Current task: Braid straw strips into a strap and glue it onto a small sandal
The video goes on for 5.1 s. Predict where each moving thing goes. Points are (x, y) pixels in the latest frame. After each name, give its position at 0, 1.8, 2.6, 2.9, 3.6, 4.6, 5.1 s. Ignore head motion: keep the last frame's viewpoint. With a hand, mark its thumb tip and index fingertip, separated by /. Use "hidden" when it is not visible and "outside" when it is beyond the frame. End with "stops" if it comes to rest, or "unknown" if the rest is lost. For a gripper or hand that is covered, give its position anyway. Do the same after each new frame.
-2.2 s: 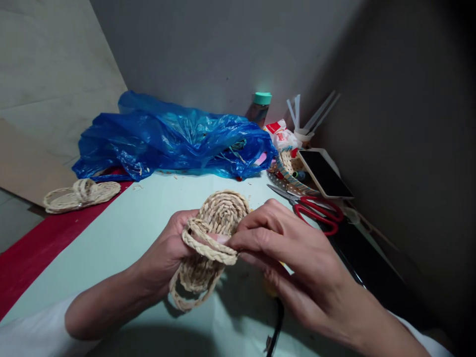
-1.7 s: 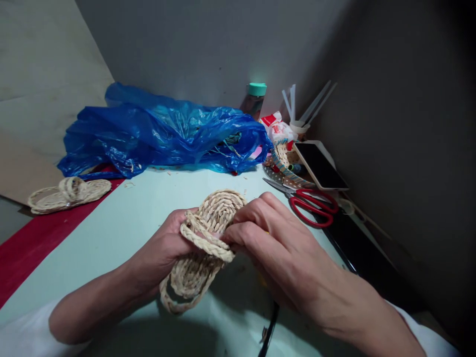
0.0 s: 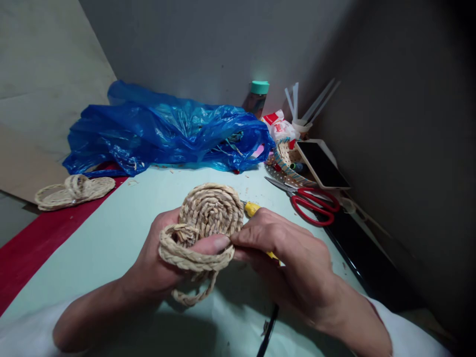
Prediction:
small woven straw sandal: (203, 238) (230, 217) (227, 215) (226, 217) (222, 213) (224, 219) (226, 220)
right hand: (241, 254)/(234, 257) (242, 226)/(233, 211) (241, 227)/(243, 241) (244, 221)/(239, 234) (254, 204)/(246, 203) (254, 216)/(249, 220) (251, 216)/(249, 226)

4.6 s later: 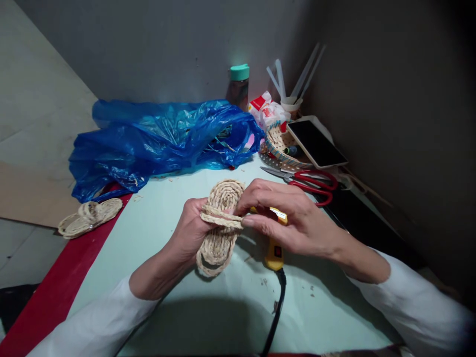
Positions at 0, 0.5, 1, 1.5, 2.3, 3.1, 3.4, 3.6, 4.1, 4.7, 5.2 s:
small woven straw sandal: (221, 224) (223, 224) (223, 222) (220, 225) (220, 223) (220, 222) (218, 221) (214, 217) (216, 217) (229, 206) (228, 208)
left hand: (238, 216)/(231, 218) (238, 217)/(230, 223) (238, 215)/(227, 223) (239, 216)/(233, 216) (232, 212)/(238, 210) (239, 217)/(238, 207) (237, 221)/(235, 213) (238, 213)/(231, 210) (239, 211)/(235, 199) (222, 192)/(218, 172) (215, 191)/(219, 187)
right hand: (245, 219)/(242, 224) (242, 219)/(242, 228) (238, 222)/(235, 226) (246, 215)/(235, 207) (250, 214)/(248, 200) (247, 217)/(239, 213) (250, 224)/(238, 216) (251, 241)/(239, 220) (241, 220)/(233, 214) (249, 200)/(252, 198) (249, 202)/(251, 200)

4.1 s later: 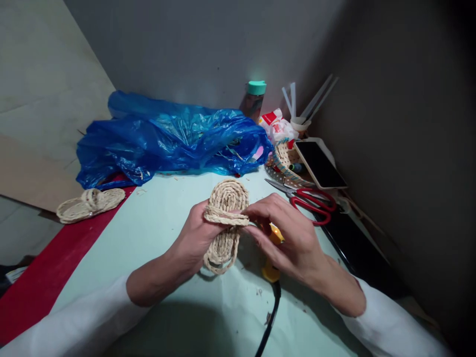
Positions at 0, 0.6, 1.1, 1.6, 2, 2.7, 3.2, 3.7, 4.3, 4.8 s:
small woven straw sandal: (225, 222) (236, 213) (235, 215) (235, 215) (236, 219) (232, 219) (232, 217) (230, 219) (231, 214) (228, 226)
left hand: (247, 219)/(243, 207) (232, 199)/(230, 178) (225, 197)/(229, 194) (228, 201)/(238, 185) (224, 206)/(243, 197) (223, 203)/(239, 195) (223, 200)/(235, 186) (229, 200)/(237, 190) (231, 201)/(228, 176) (246, 223)/(244, 201)
right hand: (249, 229)/(244, 221) (256, 210)/(259, 208) (256, 211)/(258, 210) (258, 213)/(258, 212) (257, 215)/(258, 216) (254, 219)/(254, 223) (253, 219)/(253, 220) (257, 216)/(252, 221) (259, 215)/(251, 219) (257, 221)/(246, 223)

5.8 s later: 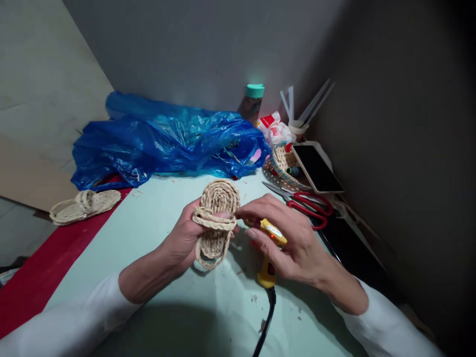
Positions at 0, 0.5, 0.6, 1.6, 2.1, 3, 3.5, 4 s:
small woven straw sandal: (216, 222) (171, 200) (149, 197) (117, 200) (169, 213) (184, 219) (184, 223) (175, 227)
left hand: (233, 216)/(230, 204) (187, 190)/(192, 174) (161, 184)/(172, 168) (139, 197)/(141, 170) (191, 213)/(184, 186) (200, 214)/(202, 200) (206, 225)/(205, 205) unknown
right hand: (254, 231)/(241, 220) (258, 226)/(266, 235) (255, 248)/(268, 245) (267, 254)/(274, 253) (209, 231)/(207, 233) (218, 244)/(196, 237) (224, 244)/(204, 234) (223, 248)/(203, 240)

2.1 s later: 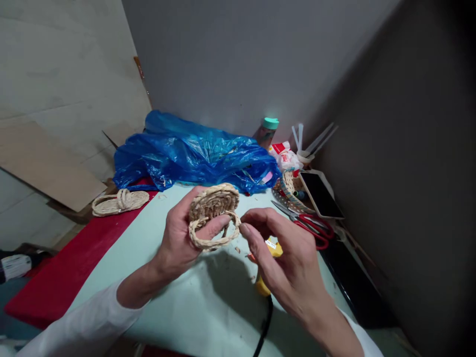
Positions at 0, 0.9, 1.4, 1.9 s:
small woven straw sandal: (214, 215) (220, 222) (221, 224) (221, 226)
left hand: (231, 217)/(225, 196) (232, 220)/(231, 209) (236, 229)/(234, 213) unknown
right hand: (248, 231)/(245, 233) (246, 243)/(233, 235) (252, 244)/(239, 234) (253, 245)/(242, 237)

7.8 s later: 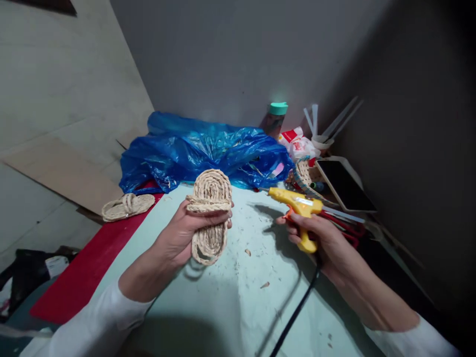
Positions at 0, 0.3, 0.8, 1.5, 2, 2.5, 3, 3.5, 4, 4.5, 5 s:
small woven straw sandal: (210, 214) (216, 223) (227, 236) (245, 249) (245, 246) (241, 245) (242, 244) (244, 245) (242, 246) (242, 246) (251, 244)
yellow hot glue gun: (301, 211) (305, 227) (307, 247) (303, 243) stops
left hand: (233, 217)/(227, 203) (237, 231)/(233, 206) (247, 245)/(241, 227) (263, 266)/(262, 231) (265, 260)/(260, 228) (263, 245)/(255, 229) (261, 249)/(255, 227) (265, 251)/(258, 231) (260, 241)/(253, 231) (257, 249)/(251, 216) (245, 222)/(246, 194)
right hand: (291, 214)/(288, 219) (291, 232)/(287, 237) (305, 254)/(323, 275) (274, 262)/(270, 255) (275, 259)/(271, 254) (276, 261)/(263, 254) (279, 266)/(267, 259) (281, 259)/(269, 269) (277, 266)/(260, 254) (264, 257)/(262, 249) (275, 246)/(273, 241)

